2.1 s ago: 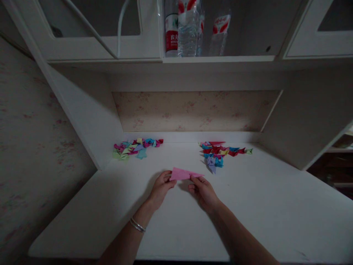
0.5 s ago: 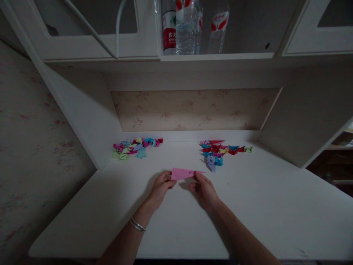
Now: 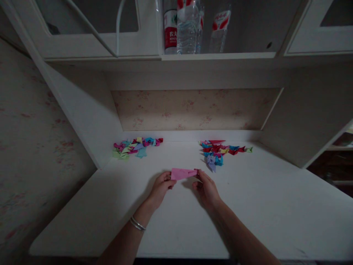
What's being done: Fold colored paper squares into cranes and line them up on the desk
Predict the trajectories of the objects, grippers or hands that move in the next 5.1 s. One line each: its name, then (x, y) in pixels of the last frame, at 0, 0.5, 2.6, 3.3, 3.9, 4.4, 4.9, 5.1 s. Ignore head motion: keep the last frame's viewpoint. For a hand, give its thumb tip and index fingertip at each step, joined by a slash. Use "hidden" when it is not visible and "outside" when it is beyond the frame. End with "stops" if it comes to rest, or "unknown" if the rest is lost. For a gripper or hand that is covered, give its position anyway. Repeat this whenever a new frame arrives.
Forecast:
light pink folded paper: (183, 174) (182, 172) (217, 142) stops
left hand: (177, 182)/(177, 176) (175, 176)/(176, 178) (209, 135)/(208, 140) (178, 169)/(177, 175) (177, 176)/(176, 178) stops
right hand: (198, 171)/(195, 171) (198, 165)/(193, 166) (189, 172)/(189, 181) (191, 173)/(189, 180) (189, 180)/(186, 185) stops

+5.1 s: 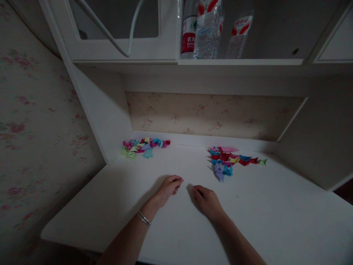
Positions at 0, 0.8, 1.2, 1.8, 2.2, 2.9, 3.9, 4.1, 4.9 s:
small magenta origami piece: (164, 144) (164, 144) (164, 144) (164, 144) (164, 144) (164, 145) (179, 164) (183, 180) (189, 181)
left hand: (183, 181)/(183, 183) (183, 181)/(182, 184) (183, 181)/(183, 184) (182, 181)/(182, 184) (187, 186)/(188, 189) (185, 192)/(189, 195) (178, 171)/(177, 170) unknown
right hand: (194, 188)/(191, 192) (194, 189)/(191, 193) (194, 189)/(191, 192) (194, 190)/(190, 192) (191, 184)/(189, 189) (164, 149)/(164, 146) (178, 166)/(178, 168) (184, 181)/(183, 181) (193, 180)/(190, 183)

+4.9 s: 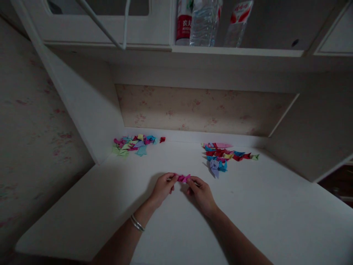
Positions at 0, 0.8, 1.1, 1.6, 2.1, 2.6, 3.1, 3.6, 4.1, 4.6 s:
small magenta origami piece: (184, 179) (184, 177) (183, 177) (183, 178) (183, 178) (182, 178) (183, 179) (184, 179) (183, 180) (201, 177)
right hand: (188, 178)/(185, 181) (190, 178)/(187, 180) (190, 178)/(187, 180) (190, 178)/(187, 180) (190, 178)/(187, 180) (191, 176)/(188, 179) (191, 176)/(188, 180) (191, 176)/(189, 179) (192, 176)/(189, 179) (209, 175)/(207, 179)

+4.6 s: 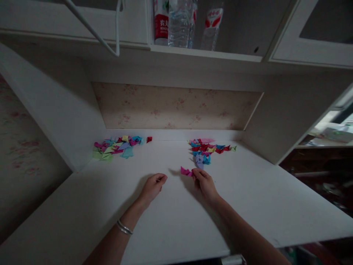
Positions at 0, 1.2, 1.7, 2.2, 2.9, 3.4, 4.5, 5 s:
small magenta origami piece: (186, 172) hidden hidden (227, 150) stops
left hand: (168, 177)/(167, 181) (167, 175)/(167, 180) (166, 174)/(166, 179) (166, 176)/(166, 180) (165, 177)/(166, 182) (169, 185)/(171, 189) (145, 161)/(147, 162) (139, 148)/(140, 147)

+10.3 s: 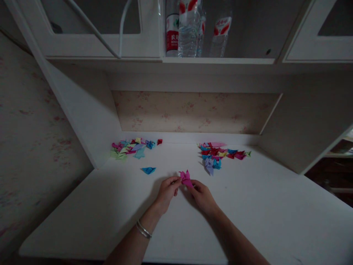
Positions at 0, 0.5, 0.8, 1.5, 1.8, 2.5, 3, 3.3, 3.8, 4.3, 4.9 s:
magenta paper crane: (186, 179) (186, 179) (185, 178) (185, 174) (207, 164) (226, 166) (225, 164) (225, 166) stops
left hand: (183, 179)/(184, 181) (183, 179)/(184, 180) (183, 182)/(184, 183) (184, 177)/(185, 180) (203, 164)/(204, 165) (225, 162)/(224, 164) (224, 161)/(223, 162) (224, 161)/(223, 163) (215, 159)/(217, 162) (183, 180)/(185, 183) (177, 184)/(180, 184)
right hand: (187, 184)/(184, 183) (188, 185)/(184, 184) (188, 183)/(185, 183) (187, 185)/(184, 185) (188, 188)/(184, 188) (188, 192)/(186, 192) (188, 193)/(185, 192) (188, 192)/(185, 191) stops

